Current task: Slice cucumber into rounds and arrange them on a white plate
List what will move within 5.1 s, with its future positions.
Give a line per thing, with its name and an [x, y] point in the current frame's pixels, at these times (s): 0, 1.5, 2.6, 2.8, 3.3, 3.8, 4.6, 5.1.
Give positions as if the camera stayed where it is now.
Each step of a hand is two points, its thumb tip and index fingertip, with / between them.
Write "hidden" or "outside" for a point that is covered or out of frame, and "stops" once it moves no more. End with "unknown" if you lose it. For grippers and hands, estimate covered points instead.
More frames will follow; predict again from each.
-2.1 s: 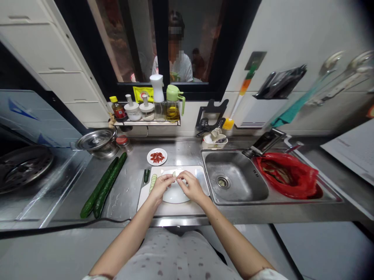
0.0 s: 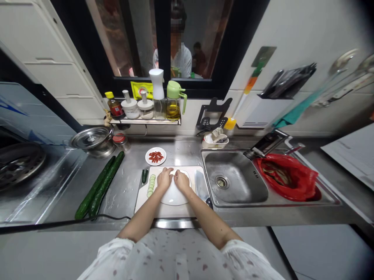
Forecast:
thin cucumber slice: [149, 194] [149, 194] [149, 194] [149, 194] [149, 194] [147, 196] [162, 188] [169, 188]
left hand: [171, 174]/[173, 169] [173, 174]/[174, 172] [157, 186]/[158, 184] [151, 191]/[151, 187] [150, 195]/[145, 195] [150, 194]/[146, 195] [161, 186]/[160, 185] [167, 186]/[165, 183]
right hand: [176, 175]/[176, 174] [176, 179]/[175, 177] [182, 186]/[180, 183] [183, 190]/[181, 187] [183, 196]/[180, 193] [183, 196]/[180, 193] [176, 188]/[174, 185] [172, 186]/[171, 187]

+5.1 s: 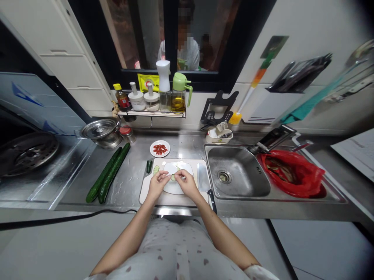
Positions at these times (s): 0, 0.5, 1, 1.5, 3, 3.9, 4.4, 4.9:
thin cucumber slice: [173, 177] [174, 176] [174, 175] [175, 175] [179, 174] [178, 169] stops
left hand: [171, 175]/[169, 173] [172, 172]/[173, 170] [174, 174]/[171, 166] [174, 173]/[172, 164] [177, 174]/[175, 169] [175, 169]/[175, 167] stops
right hand: [176, 175]/[175, 176] [177, 176]/[175, 177] [176, 177]/[176, 177] [176, 175]/[176, 177] [181, 173]/[181, 174] [183, 166]/[180, 166] stops

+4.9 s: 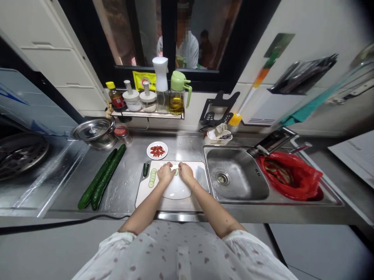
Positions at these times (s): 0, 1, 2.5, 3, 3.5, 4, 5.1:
left hand: [174, 169]/[172, 167] [174, 169]/[172, 168] [172, 168]/[171, 167] [165, 176]/[164, 174] [150, 183]/[149, 182] [150, 187]/[147, 185] [154, 183]/[152, 181]
right hand: [180, 168]/[179, 167] [179, 171]/[180, 170] [182, 174]/[183, 174] [181, 179]/[181, 180] [185, 187]/[184, 189] [183, 191]/[182, 193] [183, 189]/[182, 191]

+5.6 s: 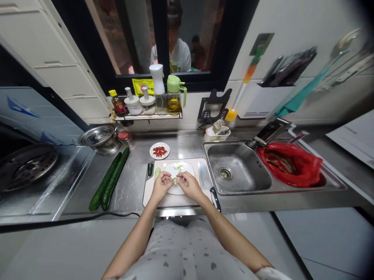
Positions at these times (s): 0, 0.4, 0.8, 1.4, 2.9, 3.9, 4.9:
thin cucumber slice: [175, 180] [178, 179] [178, 178] [178, 178] [189, 180] stops
left hand: [174, 180]/[170, 176] [177, 177]/[173, 177] [176, 175]/[177, 180] [177, 177]/[175, 176] [188, 179]/[186, 177] [187, 177]/[187, 176] [188, 175]/[188, 173]
right hand: [178, 180]/[177, 178] [181, 177]/[181, 178] [181, 178]/[178, 179] [180, 179]/[179, 179] [192, 179]/[191, 180] stops

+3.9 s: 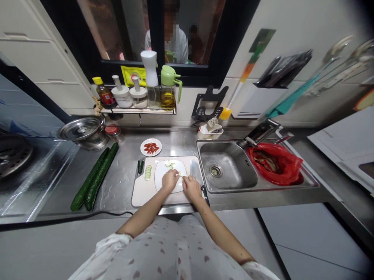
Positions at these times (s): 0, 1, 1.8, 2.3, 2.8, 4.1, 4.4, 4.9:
left hand: [178, 175]/[178, 174] [179, 173]/[180, 170] [180, 172]/[180, 170] [180, 172]/[180, 170] [179, 172]/[180, 170] [168, 180]/[168, 178] [155, 181]/[156, 179] [144, 181]/[142, 181]
right hand: [184, 181]/[183, 179] [184, 179]/[183, 176] [184, 179]/[183, 176] [184, 178]/[183, 176] [185, 178]/[184, 174] [186, 181]/[184, 176] [181, 184]/[179, 180] [174, 190]/[171, 187]

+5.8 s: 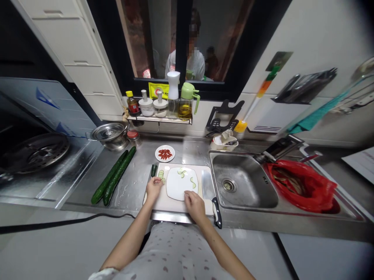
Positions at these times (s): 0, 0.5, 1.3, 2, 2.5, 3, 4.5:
thin cucumber slice: [162, 181] [178, 179] [181, 180] [181, 180] [181, 180] [182, 181] [192, 180]
left hand: [163, 180]/[161, 180] [177, 180]/[175, 177] [180, 177]/[179, 173] [181, 180]/[178, 169] [182, 180]/[179, 169] [183, 181]/[181, 173] [189, 183]/[188, 182]
right hand: [187, 194]/[184, 193] [182, 180]/[180, 179] [184, 180]/[182, 181] [183, 181]/[183, 184] [183, 181]/[184, 184] [183, 180]/[185, 184] [195, 180]/[195, 181]

